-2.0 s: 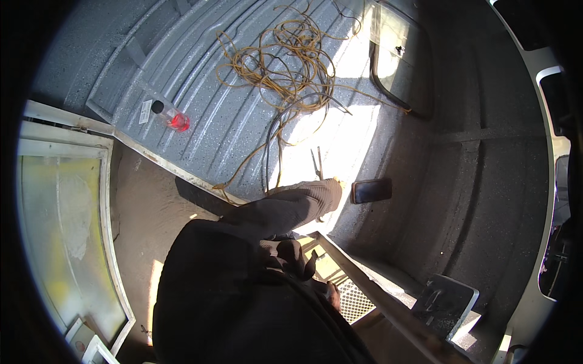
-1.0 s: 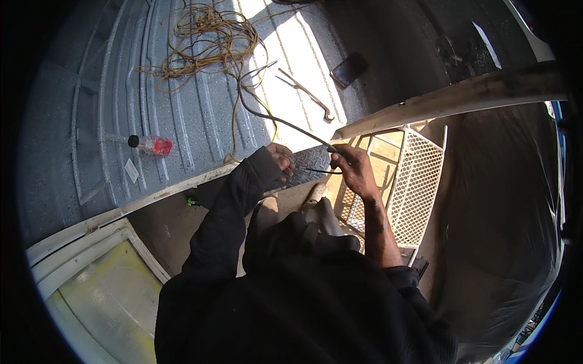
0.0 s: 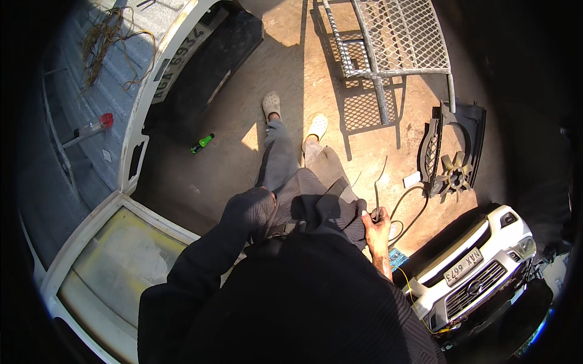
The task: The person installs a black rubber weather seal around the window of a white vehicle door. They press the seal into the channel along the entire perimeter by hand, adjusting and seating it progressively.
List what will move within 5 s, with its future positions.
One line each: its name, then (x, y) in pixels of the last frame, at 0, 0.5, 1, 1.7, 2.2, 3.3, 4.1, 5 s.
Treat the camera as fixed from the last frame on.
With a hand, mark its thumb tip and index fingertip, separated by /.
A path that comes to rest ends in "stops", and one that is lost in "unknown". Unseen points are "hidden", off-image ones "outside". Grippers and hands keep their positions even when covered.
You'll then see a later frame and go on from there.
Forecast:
black rubber seal strip: (377, 196) (377, 142) (389, 154) (388, 150) (304, 131) (294, 65) (263, 95) outside
white metal mesh step stand: (399, 32) (399, 32) (399, 32) (399, 32) (399, 32) (391, 11) (358, 18) outside
left hand: (271, 204)/(268, 193) (259, 178)/(251, 168) (265, 193)/(255, 181) (276, 212)/(262, 199) (282, 167)/(266, 128) (292, 61)/(290, 58) (256, 123)/(258, 108) unknown
right hand: (365, 213)/(370, 218) (378, 156)/(380, 154) (390, 165)/(393, 173) (382, 172)/(392, 174) (323, 146)/(317, 141) (355, 104)/(358, 108) (343, 106)/(338, 97) outside

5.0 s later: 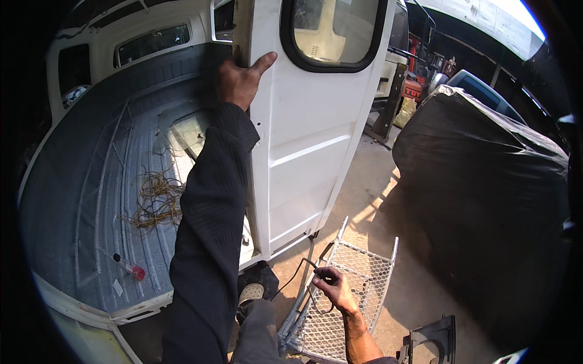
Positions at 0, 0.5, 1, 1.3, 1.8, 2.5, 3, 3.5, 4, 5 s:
black rubber seal strip: (310, 264) (293, 270) (386, 222) (427, 187) (444, 69) outside (406, 13) outside outside outside
left hand: (271, 58)/(246, 58) (261, 83)/(242, 75) (220, 104)/(208, 103) (225, 109)/(209, 116) (366, 57)/(330, 67) outside (395, 15)/(386, 19) outside outside outside
right hand: (314, 280)/(315, 272) (289, 281)/(293, 273) (404, 233)/(392, 227) (440, 194)/(429, 191) (452, 73)/(438, 63) outside (411, 7)/outside outside outside outside

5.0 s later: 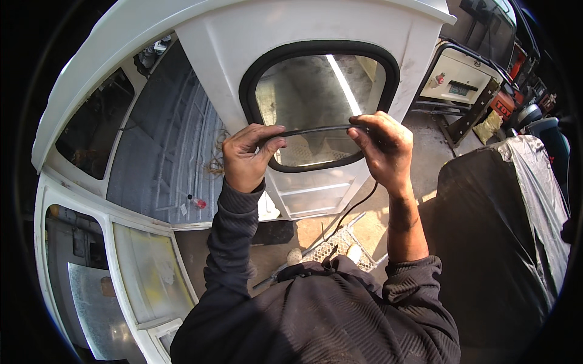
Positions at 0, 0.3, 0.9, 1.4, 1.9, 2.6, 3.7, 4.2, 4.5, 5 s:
black rubber seal strip: (357, 127) (351, 126) (328, 91) (322, 127) (319, 135) (318, 156) (287, 132) (292, 159) (303, 183) (315, 177)
left hand: (279, 136)/(280, 129) (296, 139)/(289, 134) (262, 110)/(253, 106) (258, 132)/(249, 125) (259, 138)/(252, 130) (264, 138)/(259, 137) (271, 148)/(260, 141) (266, 173)/(264, 162) (251, 156)/(251, 142) (306, 199)/(302, 183)
right hand: (349, 132)/(354, 119) (306, 86)/(311, 73) (295, 74)/(297, 62) (281, 94)/(276, 85) (278, 107)/(273, 99) (264, 121)/(263, 109) (282, 132)/(285, 128) (301, 157)/(295, 148) (313, 182)/(307, 184) (308, 176)/(305, 180)

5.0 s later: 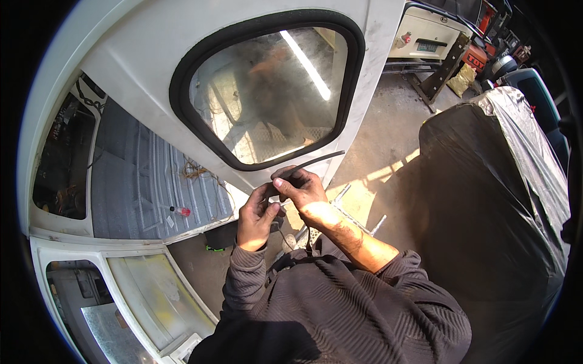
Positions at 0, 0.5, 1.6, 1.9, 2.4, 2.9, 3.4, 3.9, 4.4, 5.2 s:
black rubber seal strip: (284, 175) (288, 185) (400, 205) (341, 208) (299, 194) (293, 188) (295, 190) (299, 187) (291, 202) (293, 202)
left hand: (279, 202)/(272, 183) (278, 189)/(280, 174) (274, 205)/(267, 194) (252, 188)/(253, 179) (247, 170)/(239, 170) (244, 162)/(237, 166) (238, 161)/(232, 165) (230, 176)/(208, 171) (228, 182)/(218, 179) (228, 164)/(220, 164)
right hand: (275, 177)/(274, 181) (296, 195)/(294, 180) (295, 187)/(292, 190) (299, 206)/(285, 213) (301, 194)/(302, 188) (301, 186)/(301, 183) (301, 189)/(301, 184) (307, 185)/(308, 184) (300, 199)/(302, 201) (294, 204)/(293, 199)

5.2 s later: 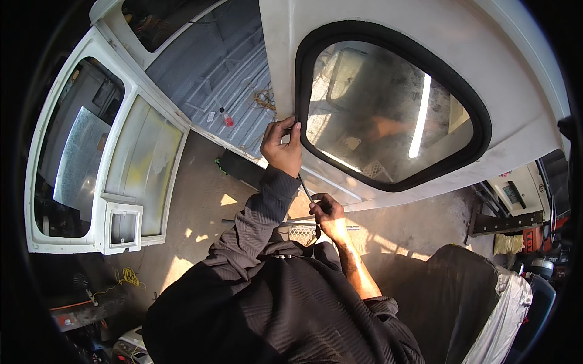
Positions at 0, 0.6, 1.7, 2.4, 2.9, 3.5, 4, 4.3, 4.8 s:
black rubber seal strip: (312, 202) (309, 192) (313, 193) (306, 196) (293, 179) (288, 172) (280, 181) (297, 136) (288, 176)
right hand: (311, 203)/(313, 199) (311, 198)/(313, 195) (316, 200)/(318, 196) (306, 180)/(299, 187) (295, 149)/(293, 153) (296, 135)/(287, 146) (299, 139)/(287, 147) (300, 137)/(287, 151) (302, 133)/(296, 157)

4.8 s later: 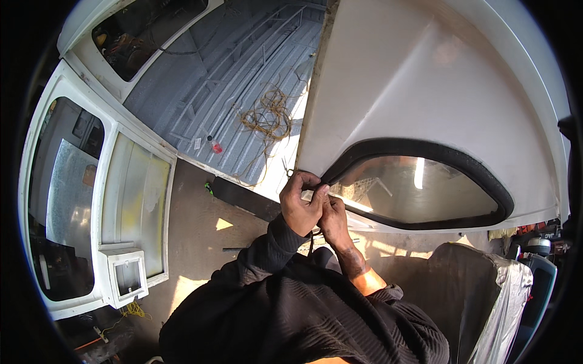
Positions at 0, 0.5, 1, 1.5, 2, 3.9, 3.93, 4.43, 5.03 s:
black rubber seal strip: (312, 235) (313, 257) (312, 260) (307, 250) (315, 198) (316, 199) stops
left hand: (321, 185)/(314, 181) (321, 183)/(316, 178) (318, 183)/(314, 180) (323, 185)/(318, 180) (321, 179)/(313, 175) (312, 183)/(298, 182) stops
right hand: (320, 188)/(315, 211) (321, 186)/(309, 188) (321, 187)/(308, 192) (321, 187)/(311, 196) (318, 194)/(308, 195) (311, 194)/(314, 206) (312, 193)/(315, 205) (312, 189)/(315, 200) (314, 185)/(321, 193)

